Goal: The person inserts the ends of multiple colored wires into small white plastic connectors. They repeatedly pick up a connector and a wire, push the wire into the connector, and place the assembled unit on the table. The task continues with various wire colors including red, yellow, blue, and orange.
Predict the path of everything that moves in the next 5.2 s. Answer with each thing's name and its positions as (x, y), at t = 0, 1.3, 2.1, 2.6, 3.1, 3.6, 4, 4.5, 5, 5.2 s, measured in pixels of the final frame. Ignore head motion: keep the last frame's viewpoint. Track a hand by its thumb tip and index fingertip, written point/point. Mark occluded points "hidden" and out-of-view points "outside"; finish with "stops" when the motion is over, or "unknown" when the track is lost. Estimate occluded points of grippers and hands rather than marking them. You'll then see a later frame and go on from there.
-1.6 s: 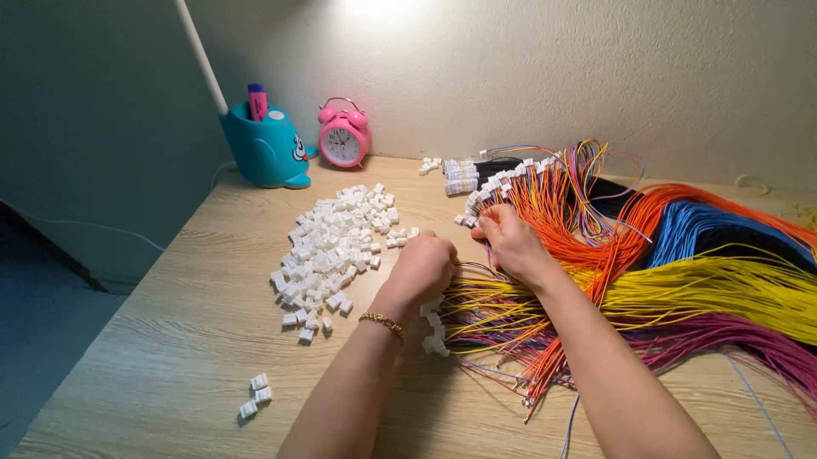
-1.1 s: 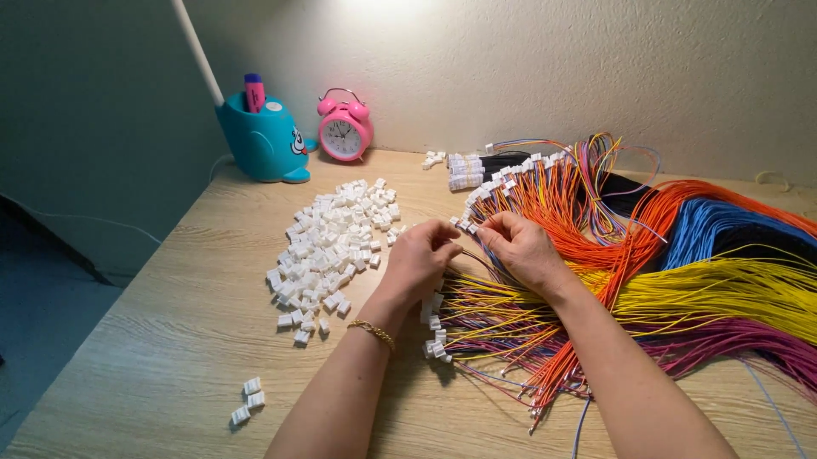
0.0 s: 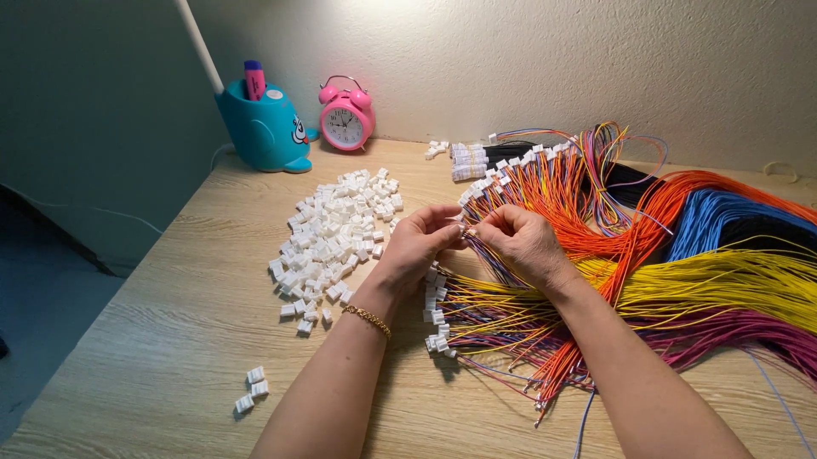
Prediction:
white connector with wires: hidden hidden hidden hidden hidden (434, 270) (436, 265) (451, 245) stops
left hand: (459, 229)/(458, 206) (459, 229)/(453, 209) (467, 225)/(465, 222) (466, 232)/(466, 227) (431, 264)/(441, 262) (439, 262)/(444, 263) (435, 264)/(443, 260) (451, 244)/(458, 235) stops
right hand: (475, 232)/(476, 232) (493, 201)/(484, 205) (465, 231)/(459, 228) (466, 237)/(467, 236) (470, 230)/(470, 241) (469, 232)/(470, 241) (468, 237)/(468, 244) (467, 248)/(465, 246) stops

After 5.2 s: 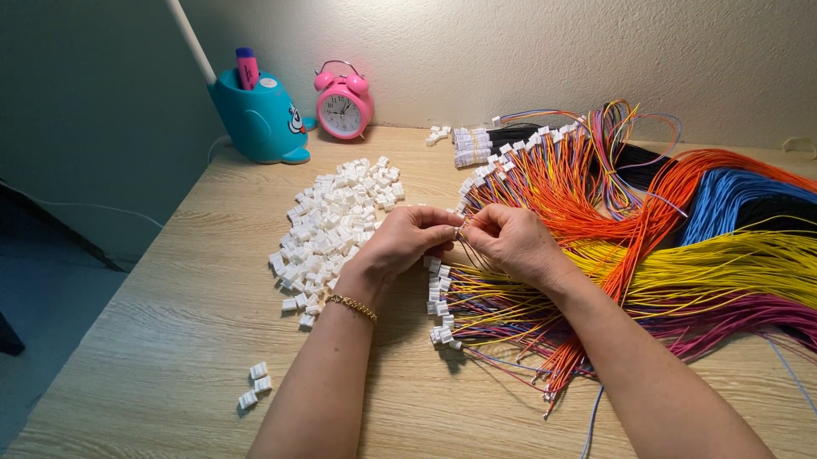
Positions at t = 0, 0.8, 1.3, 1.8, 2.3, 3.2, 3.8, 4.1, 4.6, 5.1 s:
white connector with wires: (457, 232) (449, 226) (462, 216) (460, 215) (460, 215) (460, 215) hidden hidden hidden hidden
white connector with wires: hidden hidden (435, 261) (437, 250) (447, 231) (450, 232) (454, 231) (461, 218) stops
few orange wires: (557, 233) (551, 231) (552, 232) (552, 232) (554, 232) (553, 232) (555, 232) (533, 238) (547, 241) (547, 241)
left hand: (457, 233)/(462, 221) (462, 220)/(465, 209) (429, 253)/(440, 251) (428, 251)/(440, 245) (446, 236)/(457, 223) (449, 235)/(454, 219) (456, 234)/(460, 220) (457, 230)/(454, 216) (463, 228)/(456, 233) (461, 233)/(460, 226)
right hand: (469, 233)/(470, 231) (454, 222)/(443, 230) (466, 225)/(454, 227) (466, 223)/(453, 226) (460, 234)/(458, 232) (463, 234)/(465, 230) (461, 231)/(461, 228) (530, 207)/(514, 205) (590, 345)/(566, 320) (559, 312)/(558, 311)

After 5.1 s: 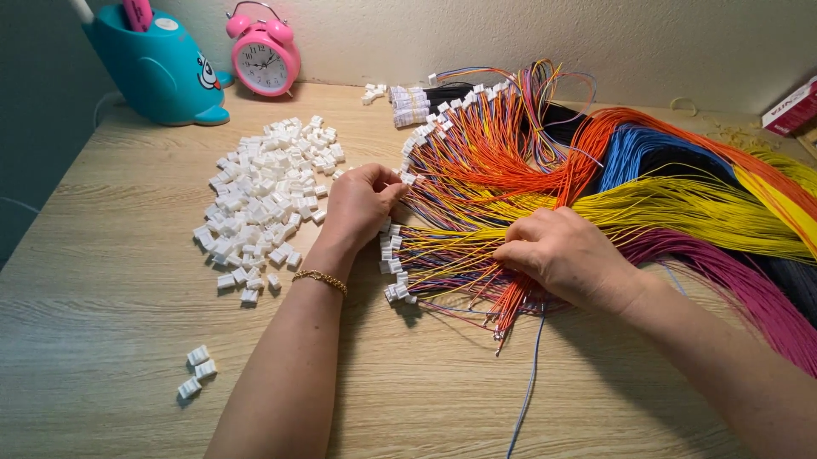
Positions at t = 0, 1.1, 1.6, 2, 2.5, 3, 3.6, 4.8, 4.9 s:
white connector with wires: hidden hidden hidden hidden (383, 224) (386, 226) (396, 197) (400, 192) (401, 193)
orange wire: (513, 274) (441, 193) (421, 189) (420, 190) (418, 194) stops
left hand: (406, 192)/(404, 185) (392, 201)/(403, 194) (393, 197)/(408, 186) (393, 200)/(404, 196) (396, 203)/(401, 203) (388, 229)/(392, 225) (406, 215)/(408, 197) (406, 202)/(403, 177) (405, 202)/(403, 177)
right hand: (502, 259)/(501, 259) (450, 192)/(442, 193) (426, 188)/(422, 188) (427, 193)/(425, 193) (426, 192)/(422, 192) (423, 194)/(420, 194) (425, 193)/(422, 195) (419, 199)/(421, 200) (417, 201)/(417, 201)

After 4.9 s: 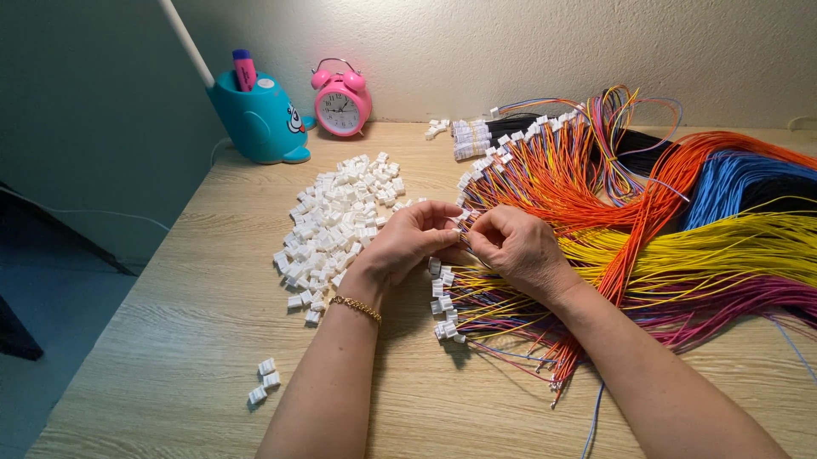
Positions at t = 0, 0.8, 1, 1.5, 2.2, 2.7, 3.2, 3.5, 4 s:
white connector with wires: hidden hidden hidden (437, 263) (441, 262) (452, 235) (456, 226) stops
orange wire: (470, 231) (482, 216) (490, 220) hidden hidden hidden hidden hidden hidden
orange wire: hidden hidden hidden (560, 324) (500, 229) (472, 226) stops
left hand: (461, 235)/(460, 210) (441, 223)/(447, 215) (447, 229)/(450, 226) (425, 255)/(447, 254) (434, 256)/(449, 251) (448, 239)/(457, 226) (455, 227)/(452, 206) stops
right hand: (471, 236)/(472, 235) (488, 220)/(489, 213) (497, 222)/(495, 221) (557, 321)/(561, 319) (506, 228)/(501, 229) (478, 225)/(477, 226) stops

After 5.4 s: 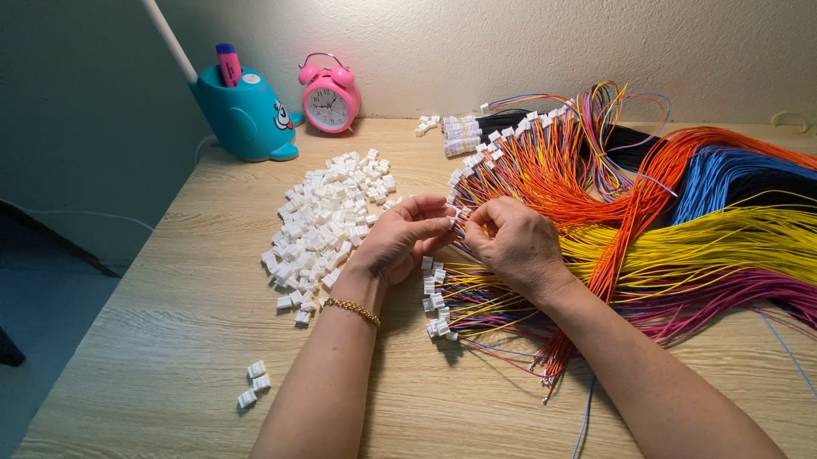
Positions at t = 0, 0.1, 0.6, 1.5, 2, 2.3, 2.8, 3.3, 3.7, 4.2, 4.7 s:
few orange wires: hidden hidden hidden hidden (567, 333) (572, 326) (506, 219) (473, 214) stops
left hand: (451, 221)/(443, 201) (452, 221)/(445, 201) (456, 219)/(447, 199) (459, 225)/(464, 230) (463, 235)/(469, 231) (459, 235)/(467, 228) (457, 233)/(465, 213) (459, 231)/(464, 218) (460, 227)/(463, 221) (446, 227)/(454, 221) (448, 218)/(454, 212)
right hand: (470, 225)/(474, 231) (469, 225)/(473, 231) (467, 219)/(466, 220) (471, 244)/(470, 251) (564, 334)/(567, 328) (567, 326)/(577, 319) (510, 219)/(508, 225) (480, 215)/(476, 224) (473, 222)/(474, 222) (477, 227)/(471, 227) (472, 225)/(474, 231)

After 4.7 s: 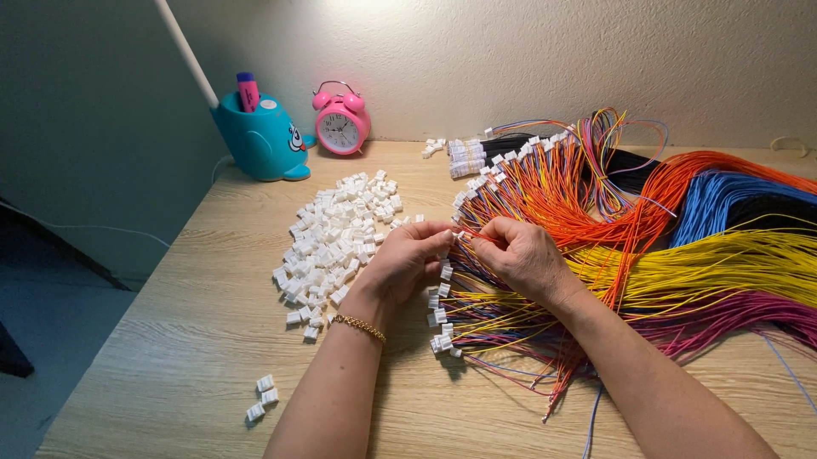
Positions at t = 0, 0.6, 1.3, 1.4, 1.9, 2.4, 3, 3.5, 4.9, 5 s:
left hand: (453, 237)/(459, 231) (457, 235)/(459, 230) (454, 235)/(455, 232) (455, 237)/(457, 234) (464, 238)/(464, 236) (463, 231)/(461, 231) (448, 230)/(447, 230) (451, 239)/(448, 230) (453, 230)/(446, 221) (452, 231)/(446, 221)
right hand: (476, 244)/(478, 250) (477, 243)/(479, 249) (476, 243)/(476, 243) (476, 243)/(476, 242) (473, 240)/(470, 238) (482, 219)/(478, 220) (457, 247)/(454, 248) (468, 243)/(460, 245) (473, 247)/(472, 245) (475, 247)/(472, 245)

